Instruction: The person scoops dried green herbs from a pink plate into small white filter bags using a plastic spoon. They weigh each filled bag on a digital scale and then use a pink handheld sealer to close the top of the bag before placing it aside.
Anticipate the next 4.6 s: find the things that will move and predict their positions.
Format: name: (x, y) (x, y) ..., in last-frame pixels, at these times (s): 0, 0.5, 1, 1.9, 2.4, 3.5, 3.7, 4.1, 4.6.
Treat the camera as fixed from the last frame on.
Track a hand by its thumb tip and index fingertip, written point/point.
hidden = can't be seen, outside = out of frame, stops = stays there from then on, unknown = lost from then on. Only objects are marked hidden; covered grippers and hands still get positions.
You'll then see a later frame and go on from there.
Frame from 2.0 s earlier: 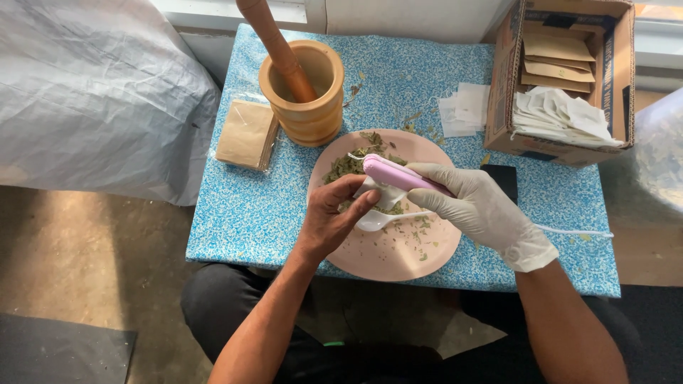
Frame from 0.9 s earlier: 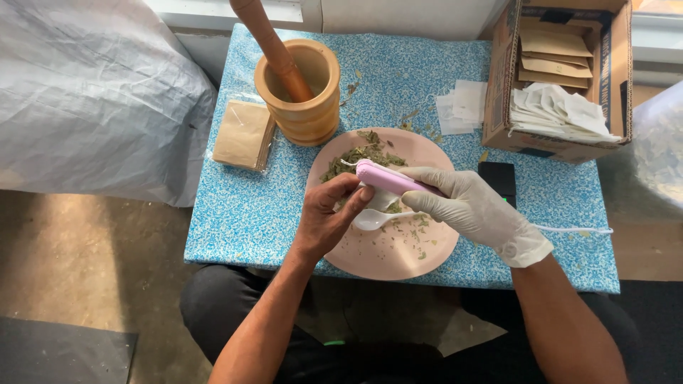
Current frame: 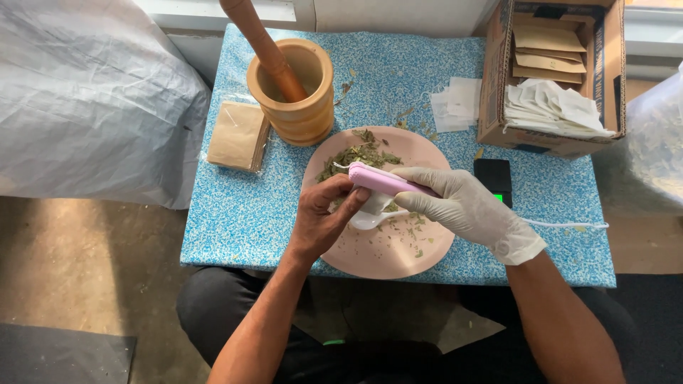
pink handheld sealer: (398, 186) (398, 185) (398, 184) (404, 168) (542, 171) (556, 191) (554, 192) (558, 196) (567, 207)
white filter bag: (374, 201) (373, 200) (373, 199) (363, 173) (338, 158) (353, 174) (357, 176) (371, 189) (379, 206)
left hand: (369, 191)/(371, 194) (370, 193)/(371, 193) (370, 192)/(373, 190) (356, 168)/(363, 162) (323, 163)/(330, 155) (338, 174)/(346, 171) (342, 175)/(349, 174) (359, 187)/(364, 189) (377, 202)/(383, 205)
right hand: (386, 198)/(380, 168) (386, 197)/(380, 167) (386, 199)/(382, 169) (394, 188)/(395, 146) (536, 186)/(552, 148) (551, 209)/(579, 175) (568, 193)/(576, 186) (465, 185)/(452, 155) (383, 207)/(366, 174)

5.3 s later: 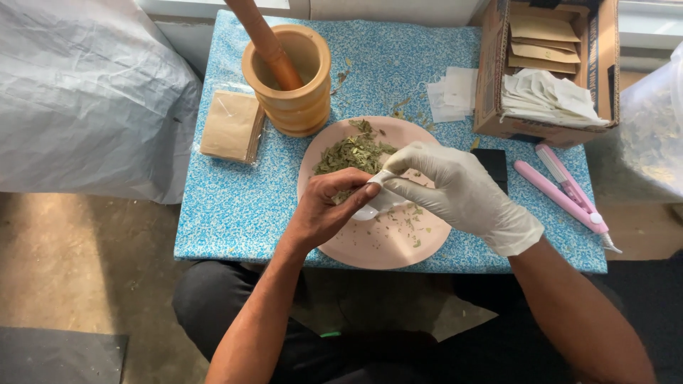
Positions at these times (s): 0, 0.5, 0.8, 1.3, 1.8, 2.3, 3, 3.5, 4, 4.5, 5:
white filter bag: (384, 187) (543, 74) (595, 60) (578, 93) stops
white plastic spoon: (368, 212) (368, 212) (368, 212) (368, 212) (368, 212) (384, 201) (453, 171) (423, 168) (409, 164) (405, 161) (408, 142)
pink plate with dried herbs: (375, 193) (375, 193) (375, 193) (375, 193) (375, 193) (377, 193) (391, 198) (388, 200) (386, 202) stops
left hand: (378, 188)/(386, 186) (343, 164)/(348, 156) (338, 166)/(342, 156) (312, 169)/(330, 152) (296, 160)/(312, 142) (296, 173)/(306, 151) (317, 216)/(301, 173) (314, 232)/(299, 189) (310, 231)/(299, 188) (306, 216)/(305, 173) (303, 210)/(308, 168)
right hand: (388, 185)/(383, 177) (568, 52)/(569, 61) (601, 48)/(611, 59) (585, 72)/(591, 78) (421, 196)/(419, 184) (410, 200)/(410, 191) (476, 166)/(475, 163) (452, 165)/(446, 165) (444, 163)/(437, 156) (442, 159)/(436, 151) (440, 139)/(440, 134)

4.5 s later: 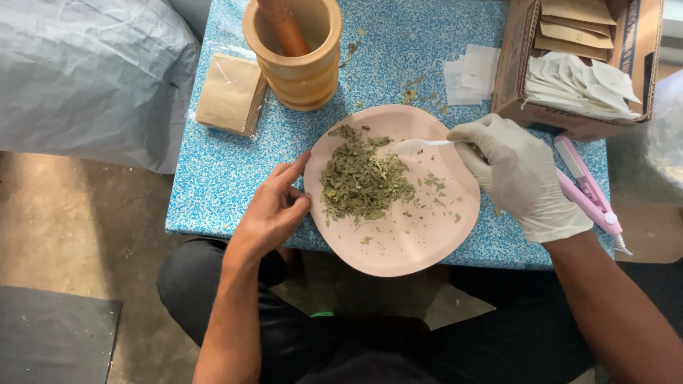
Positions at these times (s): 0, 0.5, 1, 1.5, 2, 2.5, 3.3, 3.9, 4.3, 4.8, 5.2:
white plastic spoon: (420, 144) (426, 124) (409, 131) (411, 127) (429, 123) (429, 122) (411, 122) (403, 135) (397, 116) (369, 148) (394, 177)
right hand: (458, 145)/(452, 135) (458, 123)/(458, 118) (443, 129)/(438, 125) (446, 128)/(440, 121) (463, 126)/(459, 120) (464, 123)/(461, 119) (446, 119)/(442, 116) (436, 130)/(429, 128) (430, 110)/(421, 107) (406, 143)/(393, 142) (436, 174)/(423, 171)

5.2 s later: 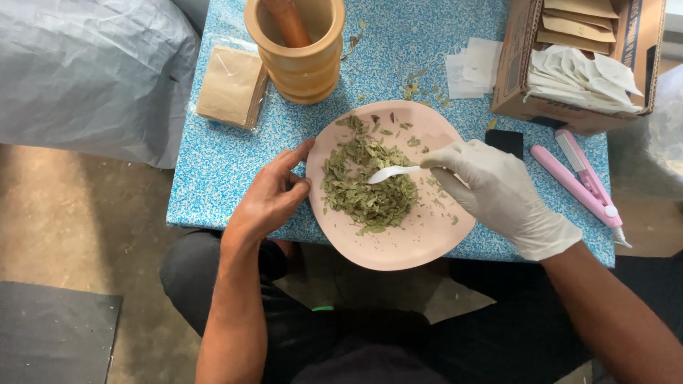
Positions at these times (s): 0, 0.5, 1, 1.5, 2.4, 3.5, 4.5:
white plastic spoon: (397, 171) (399, 127) (393, 157) (366, 142) (413, 167) (458, 192) (436, 168)
left hand: (301, 185)/(309, 141) (305, 178)/(312, 138) (304, 180)/(312, 137) (304, 180)/(313, 139) (309, 175)/(312, 138) stops
right hand: (439, 168)/(426, 164) (441, 130)/(430, 118) (434, 154)/(421, 149) (400, 138)/(388, 132) (459, 168)/(448, 156) (504, 188)/(493, 179) (476, 169)/(470, 156)

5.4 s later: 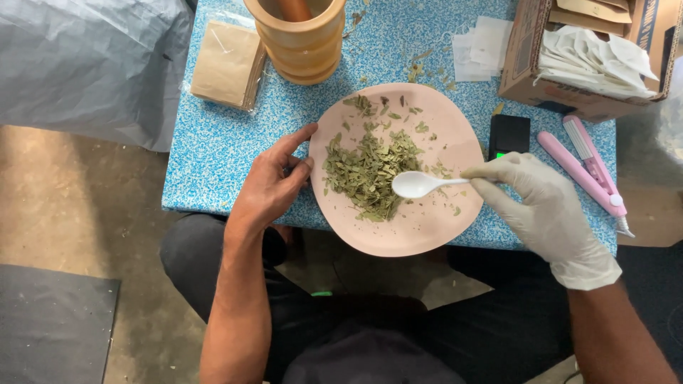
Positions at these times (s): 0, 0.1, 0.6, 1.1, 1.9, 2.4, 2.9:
white plastic spoon: (428, 183) (411, 195) (387, 198) (383, 200) (379, 205) stops
left hand: (312, 160)/(313, 125) (313, 161)/(313, 124) (308, 165)/(312, 147) (323, 192)/(324, 188) (344, 225)/(347, 228) (342, 222)/(353, 223) (337, 219)/(340, 224)
right hand: (475, 186)/(466, 173) (457, 196)/(448, 182) (424, 195)/(417, 187) (420, 194)/(413, 189) (417, 201)/(408, 191) stops

